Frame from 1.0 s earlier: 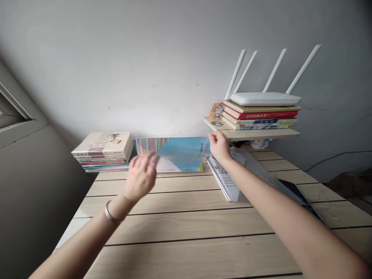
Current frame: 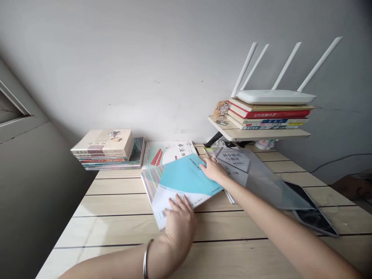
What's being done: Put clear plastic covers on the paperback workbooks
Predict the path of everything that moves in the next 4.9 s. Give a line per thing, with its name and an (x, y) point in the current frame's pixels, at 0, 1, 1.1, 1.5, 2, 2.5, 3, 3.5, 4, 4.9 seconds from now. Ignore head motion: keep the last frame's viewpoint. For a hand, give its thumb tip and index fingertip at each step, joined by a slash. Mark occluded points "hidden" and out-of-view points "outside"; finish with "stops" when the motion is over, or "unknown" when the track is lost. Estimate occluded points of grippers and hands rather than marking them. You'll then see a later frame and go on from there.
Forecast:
blue and white math workbook in clear cover: (181, 184) (183, 203) (180, 213) (161, 229) (163, 227) (162, 230) (162, 226) (161, 229) (177, 172) (175, 178)
left hand: (182, 212)/(185, 198) (167, 204)/(159, 186) (164, 214)/(154, 196) outside/(183, 249) (160, 271)/(157, 234) (154, 267)/(147, 232) (151, 267)/(147, 233) (137, 216)/(131, 214) (152, 170)/(148, 165) (152, 208)/(160, 200)
right hand: (201, 163)/(203, 161) (188, 177)/(189, 165) (186, 190)/(184, 174) (180, 258)/(166, 226) (172, 202)/(167, 186) (134, 195)/(133, 180) (171, 210)/(167, 189) (187, 213)/(187, 212) (196, 167)/(195, 169) (205, 210)/(200, 207)

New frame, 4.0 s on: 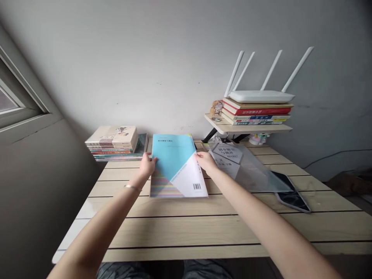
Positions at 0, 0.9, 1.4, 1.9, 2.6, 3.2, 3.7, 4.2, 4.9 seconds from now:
blue and white math workbook in clear cover: (176, 163) (175, 167) (174, 166) (175, 167) (169, 152) (180, 176) (177, 170) stops
left hand: (155, 160)/(151, 157) (155, 191)/(161, 186) (154, 187)/(152, 178) (162, 172)/(155, 170) (188, 166)/(189, 160) (157, 168)/(154, 167) (157, 166)/(159, 161) (165, 200)/(168, 199) (157, 199)/(158, 202)
right hand: (193, 158)/(192, 160) (200, 193)/(195, 191) (202, 190)/(201, 188) (195, 182)/(194, 178) (180, 146)/(179, 143) (193, 162)/(192, 165) (191, 158)/(192, 158) (172, 198)/(170, 194) (205, 198)/(203, 196)

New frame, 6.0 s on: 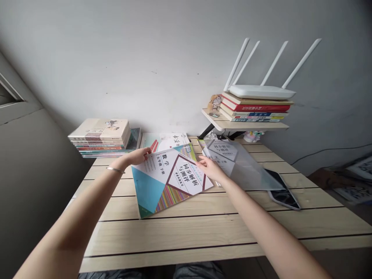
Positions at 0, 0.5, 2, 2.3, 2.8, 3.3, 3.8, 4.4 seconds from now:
blue and white math workbook in clear cover: (170, 176) (171, 173) (168, 174) (168, 176) (171, 170) (173, 161) (172, 164) (172, 165)
left hand: (145, 159)/(150, 157) (155, 174)/(157, 175) (141, 180)/(134, 183) (139, 180)/(132, 180) (140, 130)/(138, 135) (152, 167)/(148, 159) (151, 179)/(153, 177) (147, 187)/(150, 184)
right hand: (197, 163)/(197, 159) (198, 165)/(198, 162) (204, 181)/(204, 180) (196, 167)/(196, 159) (190, 162)/(187, 164) (188, 161)/(188, 165) (190, 167)/(187, 164) (190, 168)/(187, 164)

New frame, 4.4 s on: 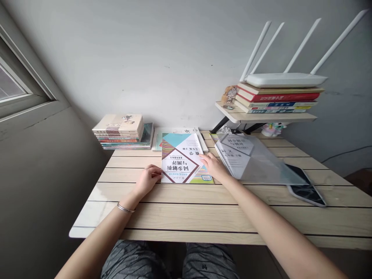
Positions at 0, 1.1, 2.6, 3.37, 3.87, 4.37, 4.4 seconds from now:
blue and white math workbook in clear cover: (184, 157) (184, 156) (186, 182) (179, 175) (184, 161) stops
left hand: (160, 175)/(163, 173) (162, 181)/(165, 183) (151, 166)/(147, 163) (168, 154)/(164, 156) (165, 153)/(163, 156) (163, 157)/(164, 159) (163, 157)/(165, 160)
right hand: (202, 160)/(199, 157) (207, 183)/(203, 184) (198, 162)/(197, 160) (216, 147)/(217, 142) (205, 150)/(199, 154) (200, 158)/(198, 161) (200, 159)/(198, 163)

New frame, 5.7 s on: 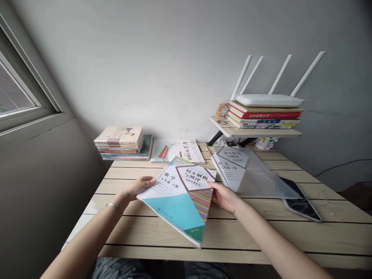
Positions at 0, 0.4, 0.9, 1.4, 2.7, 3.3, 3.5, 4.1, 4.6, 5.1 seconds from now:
blue and white math workbook in clear cover: (180, 196) (180, 194) (182, 204) (179, 153) (178, 150) stops
left hand: (157, 178)/(159, 184) (158, 205)/(155, 199) (151, 215)/(144, 205) (158, 153)/(153, 151) (155, 162)/(155, 159) (154, 162)/(154, 160) (154, 162)/(154, 160) (162, 163)/(165, 156) (160, 162)/(164, 159) (161, 160)/(167, 156)
right hand: (205, 183)/(203, 182) (210, 202)/(210, 199) (226, 208)/(224, 200) (203, 157)/(203, 153) (201, 159)/(203, 161) (202, 158)/(202, 159) (202, 159)/(202, 159) (195, 164)/(191, 158) stops

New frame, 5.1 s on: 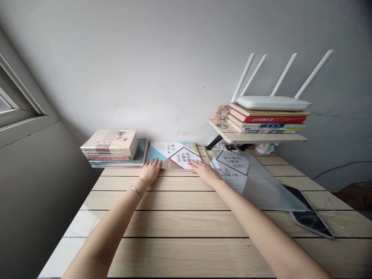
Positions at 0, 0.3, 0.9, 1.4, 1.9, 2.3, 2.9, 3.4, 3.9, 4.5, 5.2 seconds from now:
tan and white Chinese workbook with clear cover: (248, 175) (248, 175) (248, 175) (248, 176) (247, 176) (248, 180) (231, 205) (254, 212) (199, 223) (179, 227) (177, 223)
left hand: (156, 167)/(162, 162) (156, 167)/(163, 162) (155, 178)/(159, 168) (154, 201)/(158, 189) (153, 202)/(158, 191) (153, 203)/(158, 192) (153, 203)/(158, 192) (154, 201)/(158, 195) (179, 211)/(174, 201) outside/(188, 252) outside
right hand: (195, 170)/(187, 164) (194, 169)/(187, 163) (196, 179)/(190, 169) (225, 188)/(225, 182) (226, 189)/(227, 187) (240, 190)/(234, 183) (224, 218)/(210, 195) (248, 223)/(228, 193) (168, 270)/(162, 241) (216, 208)/(217, 200) (211, 208)/(211, 212)

